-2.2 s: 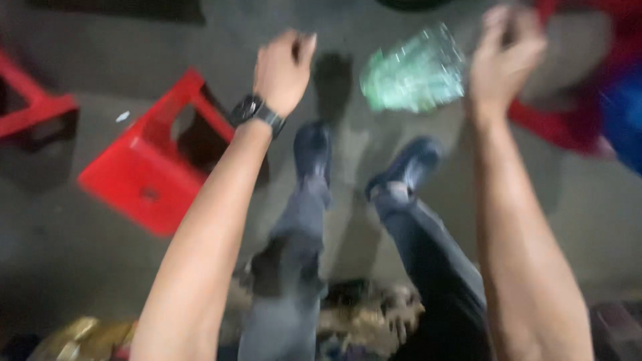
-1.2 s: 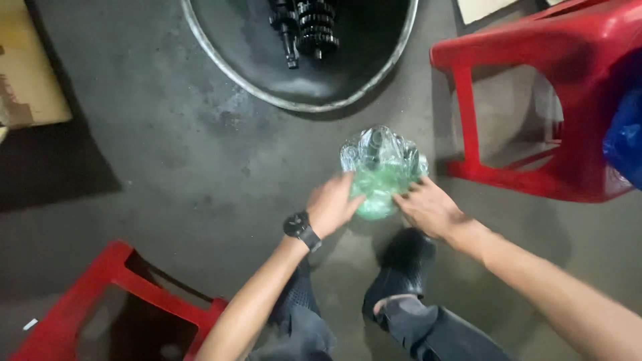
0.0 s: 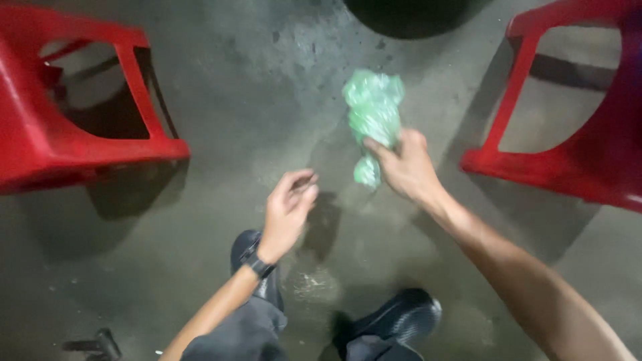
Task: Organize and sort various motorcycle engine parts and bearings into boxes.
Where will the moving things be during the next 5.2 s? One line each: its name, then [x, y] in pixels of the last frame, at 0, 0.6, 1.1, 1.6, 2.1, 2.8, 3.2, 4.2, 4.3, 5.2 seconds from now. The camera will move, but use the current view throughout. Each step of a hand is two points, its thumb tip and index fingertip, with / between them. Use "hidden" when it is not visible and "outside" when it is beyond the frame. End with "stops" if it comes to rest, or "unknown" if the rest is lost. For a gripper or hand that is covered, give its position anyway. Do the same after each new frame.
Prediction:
green plastic bag: [373, 115] [333, 194] [313, 219] [332, 227] [362, 229] [347, 218] [371, 248] [353, 159] [357, 156] [357, 166]
left hand: [313, 191]/[313, 176] [314, 192]/[313, 187] [313, 211]/[321, 193] [298, 188]/[298, 181] [328, 207]/[319, 199] [319, 227]/[315, 217] [310, 235]/[313, 219] [312, 155]/[304, 108] [309, 142]/[319, 116] [308, 151]/[307, 145]
right hand: [367, 142]/[370, 143] [399, 196]/[401, 191] [341, 216]/[345, 205] [428, 213]/[432, 206] [431, 191]/[433, 186] [432, 176]/[435, 172] [455, 212]/[475, 201] [387, 166]/[393, 154] [392, 165]/[395, 154] [376, 166]/[388, 158]

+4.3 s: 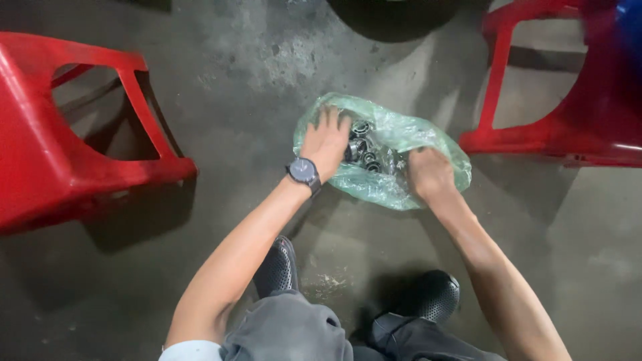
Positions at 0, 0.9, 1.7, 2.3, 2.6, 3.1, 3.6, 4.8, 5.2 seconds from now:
green plastic bag: [383, 152] [382, 163] [384, 159] [384, 159] [384, 159] [380, 167] [374, 179] stops
small steel ball bearing: hidden hidden hidden [333, 158] [324, 172] [318, 170] [312, 182] stops
dark steel ball bearing: hidden hidden hidden hidden hidden hidden [368, 198] [349, 210] [333, 201]
medium steel ball bearing: hidden hidden hidden [394, 165] [390, 171] [383, 180] [383, 180] [378, 197] [377, 197]
left hand: [333, 144]/[343, 118] [332, 152]/[331, 147] [361, 174]/[363, 172] [340, 167]/[335, 153] [325, 183]/[323, 173] [323, 175]/[319, 146] [357, 241]/[358, 232] [357, 217]/[350, 208] [340, 208]/[334, 199]
right hand: [412, 167]/[415, 157] [399, 165]/[408, 159] [370, 190]/[370, 156] [388, 179]/[392, 153] [359, 180]/[362, 152] [408, 184]/[410, 166] [420, 165]/[422, 149] [378, 211]/[383, 199] [357, 222]/[355, 215]

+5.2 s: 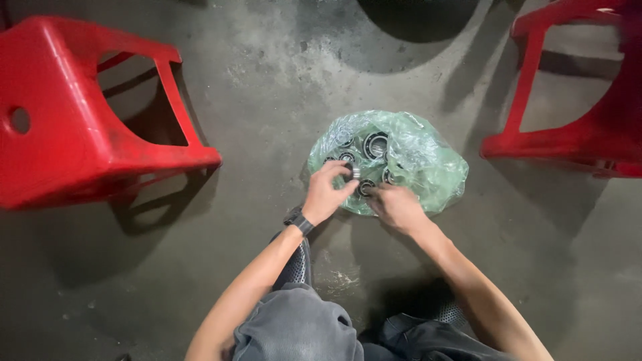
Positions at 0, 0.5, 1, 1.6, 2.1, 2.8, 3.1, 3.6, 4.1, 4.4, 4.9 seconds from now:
green plastic bag: [389, 160] [389, 160] [389, 160] [389, 160] [389, 160] [385, 148] [384, 126] stops
red plastic stool: [92, 115] [92, 115] [92, 115] [92, 115] [92, 115] [92, 115] [92, 115] [92, 115] [92, 115] [92, 115] outside
medium steel ball bearing: [391, 176] hidden hidden [324, 136] [359, 113] [357, 104] [357, 104] [357, 104] hidden hidden hidden
shiny silver ball bearing: hidden hidden [421, 130] [392, 151] [393, 169] [393, 187] [371, 174] [388, 162] hidden hidden hidden
left hand: [355, 184]/[349, 175] [351, 171]/[349, 164] [364, 122]/[371, 120] [310, 128]/[327, 133] [360, 112]/[363, 108] [327, 179]/[320, 171] [338, 166]/[340, 162] [313, 126]/[312, 121] [326, 132]/[325, 122] [317, 137]/[311, 120] outside
right hand: [369, 201]/[368, 193] [379, 165]/[385, 142] [414, 136]/[418, 116] [386, 162]/[394, 136] [390, 139]/[384, 114] [394, 200]/[392, 178] [369, 186]/[370, 163] [385, 176]/[386, 153] [404, 166]/[406, 148] [401, 157]/[398, 139] [269, 133]/[281, 111]

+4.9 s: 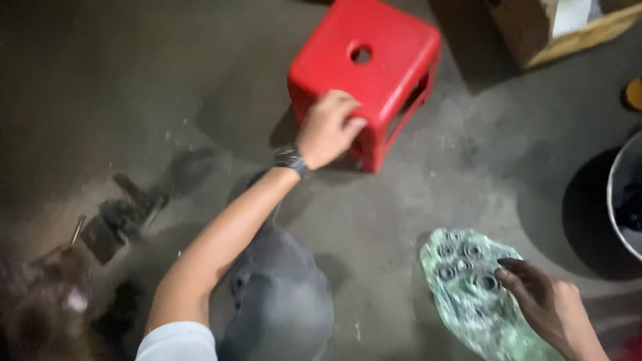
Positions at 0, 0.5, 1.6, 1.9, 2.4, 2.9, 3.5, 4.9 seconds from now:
red plastic stool: [363, 75] [380, 113] [276, 45] stops
open cardboard box of parts: [562, 28] [562, 28] [562, 28] [547, 38] [558, 63] [542, 59] stops
small blue and white bearing box: hidden hidden hidden hidden hidden hidden outside [523, 7]
left hand: [360, 119]/[355, 105] [320, 50]/[313, 79] outside [418, 2]/outside [472, 55]/[476, 47] [521, 32]/[530, 13] outside outside
right hand: [498, 273]/[505, 266] [383, 142]/[404, 128] unknown

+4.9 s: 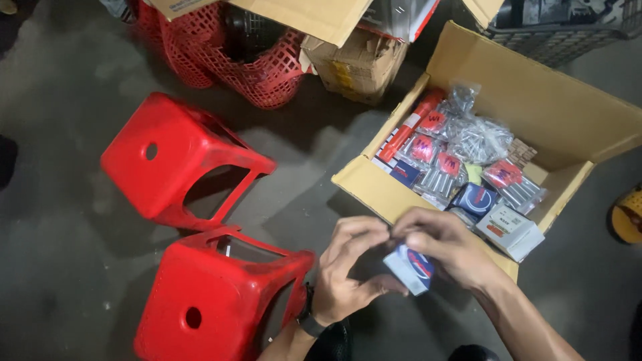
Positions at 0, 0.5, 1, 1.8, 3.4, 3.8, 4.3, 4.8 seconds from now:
small blue and white bearing box: [409, 268] [405, 264] [408, 265] [411, 268] [365, 281] [213, 320] [164, 328] [172, 336]
shiny silver ball bearing: hidden hidden hidden hidden hidden [292, 290] [223, 305] [233, 313]
left hand: [407, 289]/[389, 244] [408, 277]/[399, 256] [410, 277]/[402, 257] [413, 280]/[406, 261] [391, 287]/[393, 269] [249, 331]/[253, 304] [183, 333]/[209, 310] [202, 352]/[219, 321]
right hand: [410, 239]/[398, 234] [380, 233]/[374, 243] [382, 232]/[378, 243] [385, 235]/[380, 246] unknown

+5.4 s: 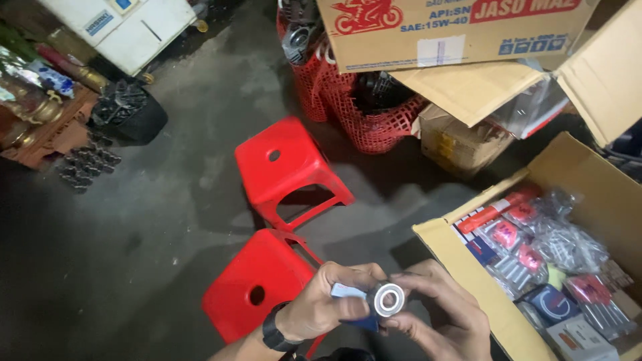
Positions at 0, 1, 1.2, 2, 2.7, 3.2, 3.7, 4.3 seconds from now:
shiny silver ball bearing: [388, 299] [396, 297] [395, 298] [401, 305] stops
left hand: [367, 309]/[388, 299] [375, 302]/[397, 292] [376, 304]/[396, 290] [384, 315]/[398, 303] [383, 314]/[397, 307] [384, 315]/[397, 308] [384, 314]/[397, 307] [384, 308]/[399, 305]
right hand: [390, 322]/[398, 279] [400, 319]/[398, 276] [403, 318]/[403, 279] [404, 327]/[405, 291] [404, 329]/[408, 298] stops

